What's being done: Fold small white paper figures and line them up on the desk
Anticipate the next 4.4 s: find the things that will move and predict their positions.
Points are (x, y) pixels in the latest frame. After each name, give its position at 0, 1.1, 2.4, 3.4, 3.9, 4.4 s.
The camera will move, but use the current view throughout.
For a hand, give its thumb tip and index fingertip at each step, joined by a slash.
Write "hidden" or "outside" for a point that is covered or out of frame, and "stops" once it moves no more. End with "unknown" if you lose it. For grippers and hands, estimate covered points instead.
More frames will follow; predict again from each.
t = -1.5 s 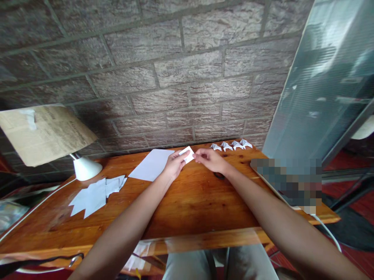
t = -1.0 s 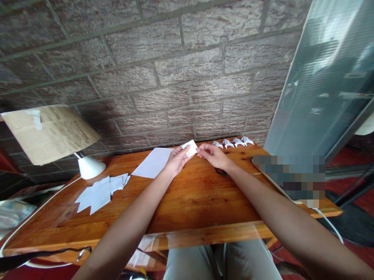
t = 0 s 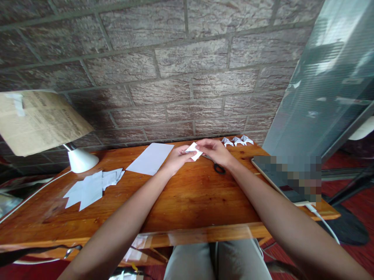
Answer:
left hand: (197, 153)/(198, 149) (195, 149)/(194, 145) (194, 144)/(193, 144) (191, 141)/(188, 141) (192, 143)/(191, 144) (193, 145)/(191, 140)

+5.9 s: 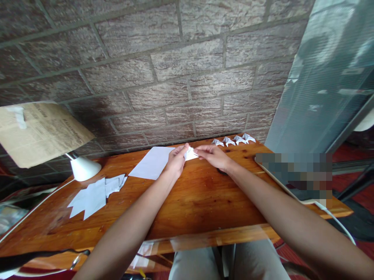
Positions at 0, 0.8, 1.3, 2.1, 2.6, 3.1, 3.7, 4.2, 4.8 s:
left hand: (191, 143)/(190, 147) (194, 147)/(191, 143) (193, 148)/(187, 139) (194, 148)/(192, 144) (193, 146)/(192, 146) (189, 144)/(188, 143) (192, 145)/(191, 143) (195, 153)/(192, 144) (196, 152)/(196, 149)
right hand: (194, 151)/(191, 154) (196, 148)/(196, 150) (196, 147)/(195, 150) (197, 148)/(199, 144) (198, 151)/(196, 145) (194, 152)/(194, 148) (197, 150)/(196, 149) (196, 151)/(196, 151) (198, 153)/(196, 153)

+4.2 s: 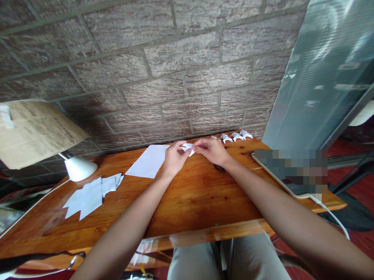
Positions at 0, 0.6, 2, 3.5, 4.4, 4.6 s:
left hand: (192, 151)/(188, 142) (193, 150)/(192, 146) (191, 152)/(192, 150) (193, 151)/(193, 148) stops

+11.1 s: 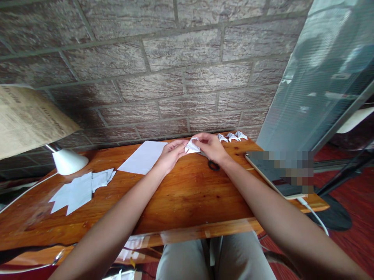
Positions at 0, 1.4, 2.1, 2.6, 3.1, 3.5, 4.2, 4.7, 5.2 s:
small white folded paper figure: (192, 146) (186, 142) (187, 143) stops
left hand: (187, 144)/(188, 142) (185, 143)/(184, 140) (185, 142)/(183, 139) (186, 141)/(184, 137) (184, 138)/(184, 137) (188, 144)/(188, 136) (188, 152)/(189, 139) (191, 148)/(189, 138) (190, 148)/(189, 138)
right hand: (192, 141)/(191, 140) (184, 155)/(182, 151) (186, 148)/(193, 142) (186, 149)/(189, 140) (188, 147)/(187, 137) (189, 146)/(189, 136) (189, 147)/(188, 139) stops

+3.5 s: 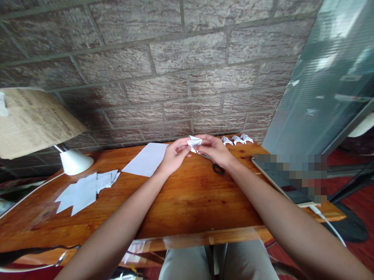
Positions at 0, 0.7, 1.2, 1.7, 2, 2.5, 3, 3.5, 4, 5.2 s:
small white folded paper figure: (194, 143) (194, 145) (195, 145) (194, 144) (194, 146) (193, 148) (193, 148) (192, 148) (191, 150) (194, 154)
left hand: (193, 147)/(192, 139) (193, 154)/(193, 141) (195, 151)/(194, 140) (195, 151)/(193, 141) (195, 151)/(193, 141) (193, 148)/(191, 142) (194, 150)/(191, 143) (193, 150)/(191, 142) (191, 147)/(188, 141) (195, 150)/(194, 149)
right hand: (194, 148)/(193, 139) (194, 150)/(193, 141) (193, 151)/(193, 140) (194, 150)/(192, 142) (193, 150)/(192, 143) (193, 152)/(192, 144) (192, 153)/(192, 146) (194, 149)/(194, 148) (192, 150)/(191, 147) (194, 148)/(194, 151)

